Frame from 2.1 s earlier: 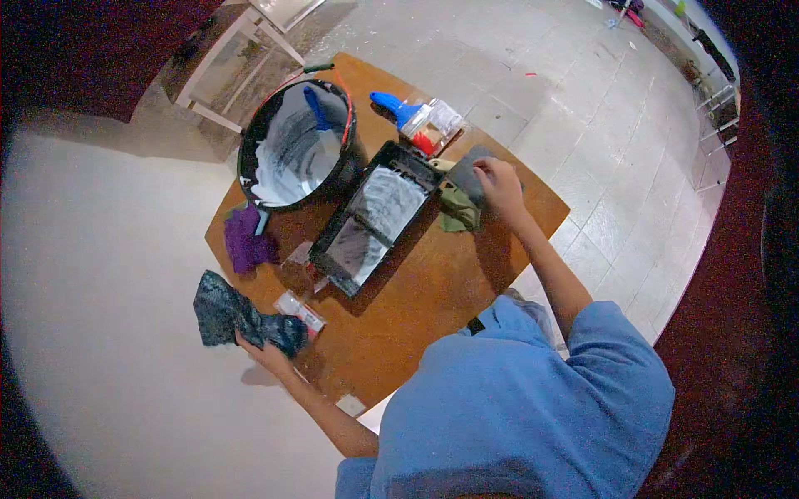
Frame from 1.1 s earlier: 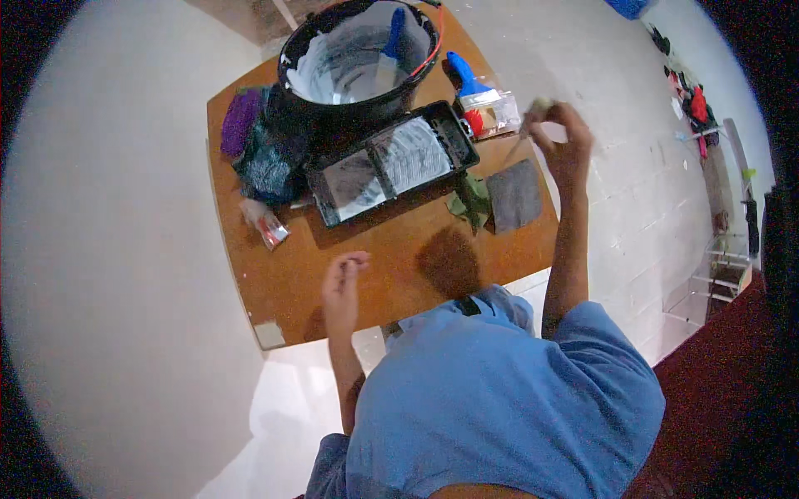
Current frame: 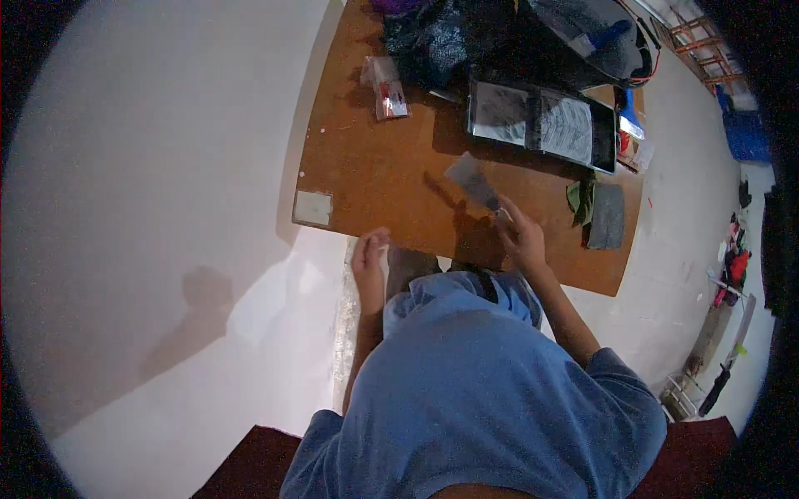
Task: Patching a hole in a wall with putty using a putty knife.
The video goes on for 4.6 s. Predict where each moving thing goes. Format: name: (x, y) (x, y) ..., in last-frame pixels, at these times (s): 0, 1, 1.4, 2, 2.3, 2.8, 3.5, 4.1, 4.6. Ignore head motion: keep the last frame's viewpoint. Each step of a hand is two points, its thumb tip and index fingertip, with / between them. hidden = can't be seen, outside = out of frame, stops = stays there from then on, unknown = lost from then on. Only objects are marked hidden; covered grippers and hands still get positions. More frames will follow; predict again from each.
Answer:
putty knife with cream handle: (489, 201) (478, 200) (415, 217) (344, 172) (348, 168) (342, 168) stops
left hand: (372, 237)/(381, 231) (295, 203)/(302, 200) (290, 199)/(289, 194) (291, 198)/(284, 190) (292, 199)/(287, 191) (292, 197)/(292, 192) stops
right hand: (497, 224)/(500, 197) (477, 218)/(488, 197) (424, 235)/(428, 208) (369, 189)/(358, 163) (373, 186)/(363, 162) (370, 185)/(356, 163) (375, 185)/(363, 164) (369, 184)/(355, 163) (369, 186)/(359, 166)

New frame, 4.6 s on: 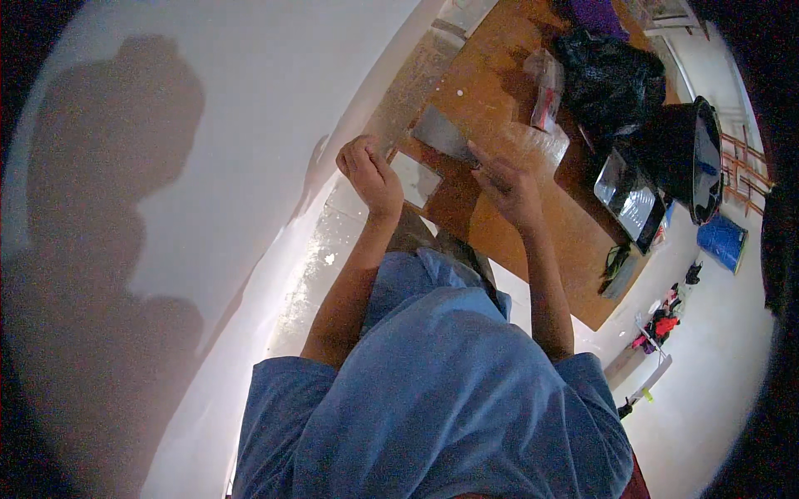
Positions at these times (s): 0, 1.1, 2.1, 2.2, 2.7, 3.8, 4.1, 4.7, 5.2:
putty knife with cream handle: (469, 153) (474, 151) (507, 130) (506, 129) (512, 128) (566, 141) (543, 156) stops
right hand: (478, 178)/(474, 149) (475, 171)/(474, 139) (507, 132)/(516, 109) (502, 132)/(511, 107) (506, 133)/(511, 109) (558, 149)/(574, 133) (536, 163)/(548, 141) (538, 158)/(544, 144) (537, 159)/(545, 133)

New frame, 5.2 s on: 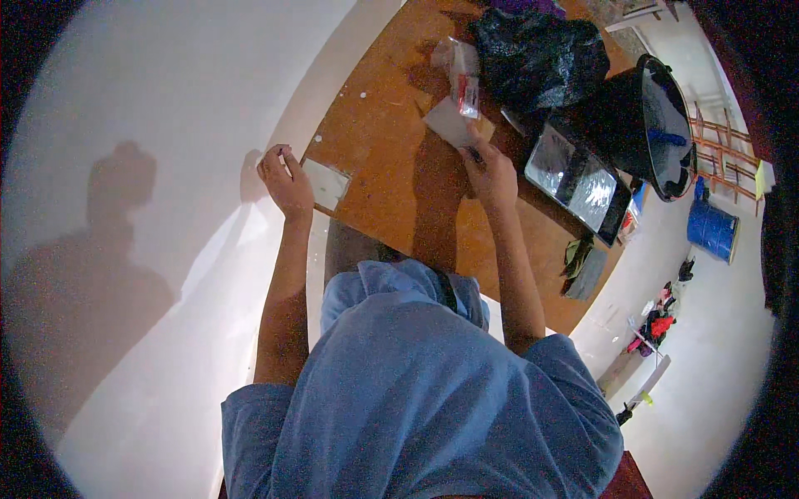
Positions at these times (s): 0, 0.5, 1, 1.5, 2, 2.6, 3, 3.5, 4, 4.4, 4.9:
putty knife with cream handle: (468, 143) (471, 142) (474, 141) (469, 143) (471, 141) (470, 142) (457, 123) (424, 109) stops
left hand: (287, 151)/(286, 148) (289, 150)/(287, 148) (347, 154)/(342, 136) (379, 160)/(380, 141) (334, 146)/(331, 128) (328, 145)/(325, 129) stops
right hand: (465, 153)/(471, 125) (464, 151)/(469, 126) (469, 153)/(472, 131) (465, 153)/(473, 127) (468, 148)/(473, 136) (470, 152)/(474, 129) (454, 134)/(459, 103) (424, 119)/(419, 87) stops

